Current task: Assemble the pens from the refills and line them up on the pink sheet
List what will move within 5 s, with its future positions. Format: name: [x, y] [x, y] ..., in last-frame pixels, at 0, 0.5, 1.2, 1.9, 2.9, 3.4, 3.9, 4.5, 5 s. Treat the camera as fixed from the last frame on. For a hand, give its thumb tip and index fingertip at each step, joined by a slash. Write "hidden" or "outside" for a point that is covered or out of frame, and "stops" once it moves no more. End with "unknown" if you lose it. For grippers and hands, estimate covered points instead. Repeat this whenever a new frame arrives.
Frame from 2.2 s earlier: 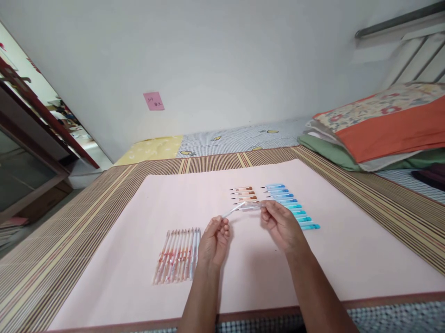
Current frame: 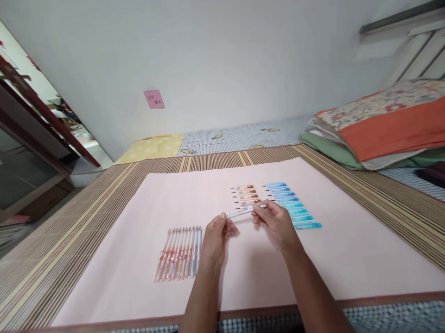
white pen with refill: [239, 214] [240, 214] [240, 214] [238, 215] [238, 217] [235, 212] [228, 215] [226, 228] [215, 223]
left hand: [225, 212]/[231, 219] [227, 213]/[229, 221] [230, 216]/[231, 222] [235, 218]/[232, 218] [237, 220]/[234, 220] [224, 215]/[224, 216] [217, 215]/[216, 213] [214, 213]/[217, 217] [203, 211]/[203, 214]
right hand: [255, 205]/[255, 210] [255, 204]/[256, 211] [244, 213]/[243, 210] [242, 209]/[243, 218] [240, 210]/[241, 220] [263, 203]/[238, 208] [257, 204]/[233, 210] [239, 219]/[229, 228] [236, 221]/[221, 220]

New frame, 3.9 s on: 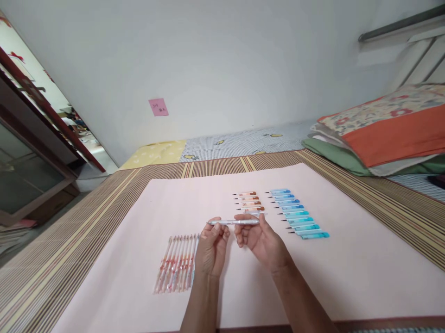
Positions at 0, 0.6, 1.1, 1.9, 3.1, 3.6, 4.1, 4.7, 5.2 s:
white pen with refill: [231, 223] [230, 237] [216, 231] [217, 226] [219, 226] [224, 237] [212, 259] [202, 263] [201, 264]
left hand: [220, 224]/[219, 221] [217, 221]/[220, 225] [206, 218]/[206, 221] [205, 220]/[205, 220] [210, 219]/[211, 219] [220, 221]/[220, 221] [155, 227]/[156, 225] [160, 227]/[160, 225] [162, 226]/[162, 224]
right hand: [260, 212]/[236, 218] [243, 228]/[232, 237] [239, 229]/[224, 228] [242, 229]/[228, 224] [246, 231]/[231, 225] [227, 242]/[229, 241] [213, 260]/[212, 245] [208, 270]/[205, 247] [211, 264]/[203, 249]

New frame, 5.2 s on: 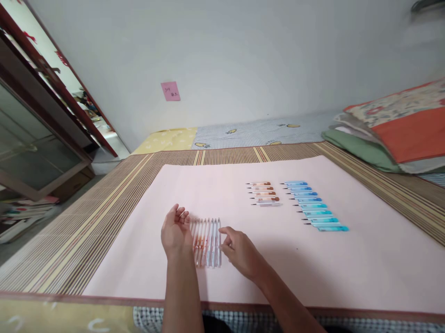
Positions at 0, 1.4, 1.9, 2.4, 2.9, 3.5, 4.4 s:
white pen with refill: [219, 242] [219, 243] [232, 231] stops
translucent pen grip section: [268, 203] [268, 203] [268, 203] [264, 205] [265, 210] [267, 210] [235, 205]
white pen refill: [266, 204] [266, 204] [266, 204] [263, 208] [264, 214] [266, 214] [269, 218]
translucent white pen barrel: [271, 205] [271, 205] [271, 205] [268, 211] [270, 216] [274, 220] [274, 220]
left hand: [177, 207]/[177, 205] [181, 206]/[181, 205] [184, 205]/[183, 204] [191, 203]/[191, 202] [213, 201]/[212, 201] [243, 207]/[240, 210] [228, 208]/[230, 209]
right hand: [224, 245]/[216, 231] [225, 254]/[217, 248] [236, 239]/[230, 235] [275, 206]/[266, 203] [276, 212]/[269, 213] [277, 215]/[271, 213] [285, 219]/[281, 221]

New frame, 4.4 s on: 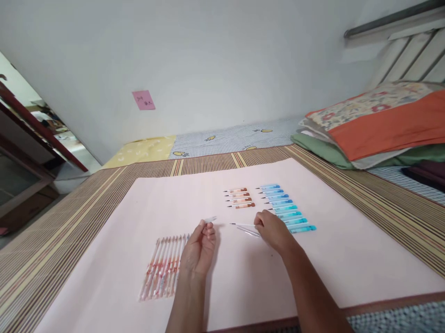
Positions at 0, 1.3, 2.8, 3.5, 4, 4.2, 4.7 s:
white pen refill: [247, 227] [245, 209] [225, 212] [224, 211] [228, 212] stops
translucent white pen barrel: [248, 232] [248, 232] [248, 232] [249, 218] [252, 204] stops
left hand: [204, 223]/[204, 225] [211, 221]/[210, 220] [215, 223]/[214, 223] [210, 224]/[210, 222] stops
right hand: [261, 226]/[258, 229] [262, 203]/[260, 206] [248, 207]/[242, 204] [254, 217]/[256, 216] [265, 201]/[262, 199] stops

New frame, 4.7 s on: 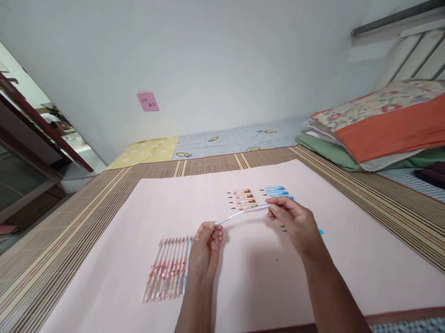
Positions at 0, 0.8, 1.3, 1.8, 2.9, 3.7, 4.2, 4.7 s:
translucent white pen barrel: [257, 208] [243, 218] [245, 216] [246, 215] [245, 216] stops
left hand: [216, 223]/[214, 227] [222, 224]/[219, 226] [222, 224]/[223, 233] [218, 221]/[227, 223] [227, 224]/[228, 235] [220, 220]/[229, 245] [232, 227]/[228, 226] [225, 225]/[225, 229]
right hand: [272, 204]/[267, 202] [259, 213]/[256, 211] [244, 217]/[242, 216] [244, 211]/[243, 214] [240, 214]/[238, 215] [239, 219]/[235, 217] [241, 212]/[241, 219] [240, 214]/[238, 217]

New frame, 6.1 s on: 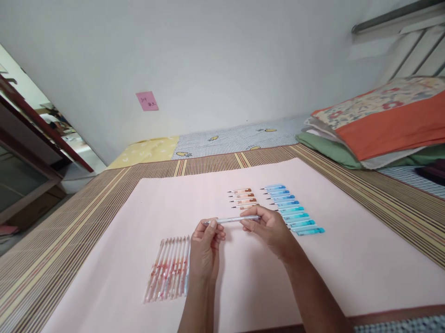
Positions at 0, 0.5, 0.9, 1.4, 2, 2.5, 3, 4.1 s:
translucent white pen barrel: [234, 219] [231, 223] [233, 224] [228, 227] [226, 229] [224, 247] [214, 264] [204, 265]
left hand: [217, 221]/[216, 223] [216, 220]/[215, 220] [216, 221]/[216, 226] [217, 225]/[219, 221] [210, 219]/[215, 220] [218, 222]/[218, 233] [157, 228]/[157, 226] [164, 227]/[165, 225]
right hand: [242, 220]/[242, 217] [237, 223]/[236, 225] [237, 224]/[234, 226] [238, 226]/[241, 237] [241, 218]/[230, 232] [224, 253]/[230, 254] [213, 265]/[219, 271] [205, 303]/[203, 282]

